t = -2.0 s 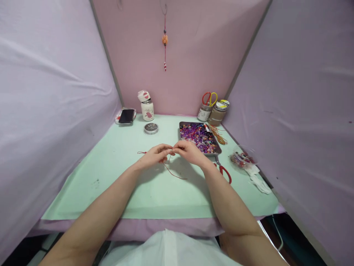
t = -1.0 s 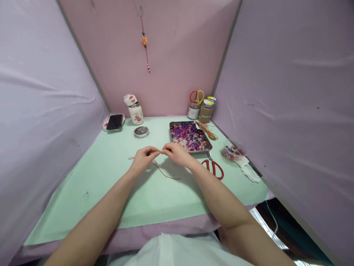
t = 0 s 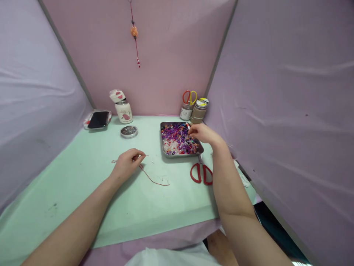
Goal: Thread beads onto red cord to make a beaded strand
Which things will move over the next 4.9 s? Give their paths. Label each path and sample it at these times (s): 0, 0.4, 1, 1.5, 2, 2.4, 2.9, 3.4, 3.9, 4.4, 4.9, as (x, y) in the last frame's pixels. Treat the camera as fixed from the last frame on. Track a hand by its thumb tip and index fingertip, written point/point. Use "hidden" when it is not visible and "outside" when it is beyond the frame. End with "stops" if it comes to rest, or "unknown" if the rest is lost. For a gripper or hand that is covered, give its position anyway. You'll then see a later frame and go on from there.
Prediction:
small pale bead: hidden hidden hidden hidden hidden hidden hidden hidden (153, 147) (148, 152) (148, 154)
left hand: (143, 155)/(145, 156) (142, 154)/(144, 155) (141, 153)/(142, 154) (141, 153)/(142, 153) (141, 153)/(142, 154) (141, 152)/(141, 154) (140, 151)/(140, 153) (134, 146)/(133, 147) (138, 148)/(138, 149) (144, 153)/(144, 154) (146, 154)/(145, 155)
right hand: (191, 135)/(188, 135) (181, 140)/(180, 141) (175, 140)/(169, 141) (174, 140)/(163, 139) (181, 131)/(175, 127) (180, 131)/(177, 131) (172, 135)/(170, 136) (171, 135)/(170, 136) (155, 145)/(154, 144) (151, 153)/(153, 150) (149, 154)/(152, 152)

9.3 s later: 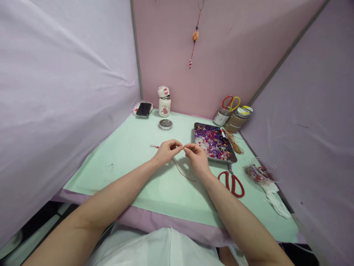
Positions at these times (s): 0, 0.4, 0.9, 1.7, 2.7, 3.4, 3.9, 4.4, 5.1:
right hand: (185, 148)/(186, 147) (185, 148)/(186, 147) (185, 148)/(185, 147) (185, 148)/(185, 147) (184, 148)/(182, 147) (191, 148)/(189, 148) (192, 162)/(189, 163) (182, 151)/(181, 153) (183, 150)/(182, 153)

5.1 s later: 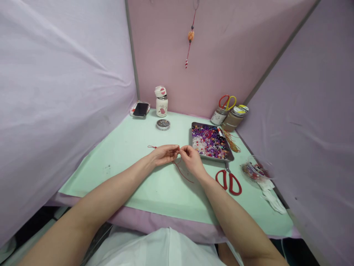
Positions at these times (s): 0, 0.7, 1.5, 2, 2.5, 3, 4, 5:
right hand: (180, 150)/(180, 153) (181, 150)/(182, 150) (180, 149)/(186, 146) (181, 149)/(187, 145) (188, 146)/(190, 145) (183, 156)/(180, 155) (181, 147)/(183, 150) (181, 148)/(183, 150)

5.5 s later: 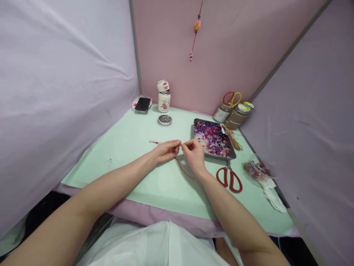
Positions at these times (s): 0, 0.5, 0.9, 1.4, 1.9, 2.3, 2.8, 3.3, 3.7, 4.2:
left hand: (180, 143)/(179, 142) (180, 141)/(180, 141) (181, 144)/(182, 144) (182, 145)/(183, 146) (183, 143)/(182, 144) (177, 139)/(177, 139) (176, 138)/(177, 138) (174, 136)/(175, 136) (176, 138)/(176, 137) (177, 139)/(177, 138)
right hand: (182, 143)/(184, 146) (187, 144)/(186, 145) (186, 145)/(181, 144) (186, 145)/(181, 145) (194, 142)/(191, 140) (198, 147)/(195, 147) (186, 150)/(186, 152) (188, 147)/(185, 147) (182, 145)/(182, 145) (183, 142)/(181, 142)

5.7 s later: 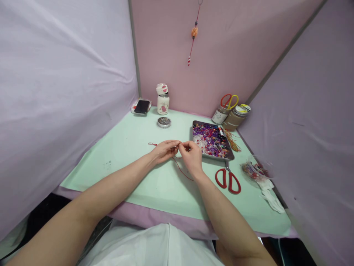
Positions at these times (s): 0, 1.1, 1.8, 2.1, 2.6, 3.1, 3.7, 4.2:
right hand: (181, 145)/(180, 147) (181, 144)/(180, 145) (181, 144)/(185, 143) (181, 143)/(186, 143) (181, 143)/(186, 143) (181, 143)/(185, 144) (198, 142)/(199, 143) (191, 163)/(190, 162)

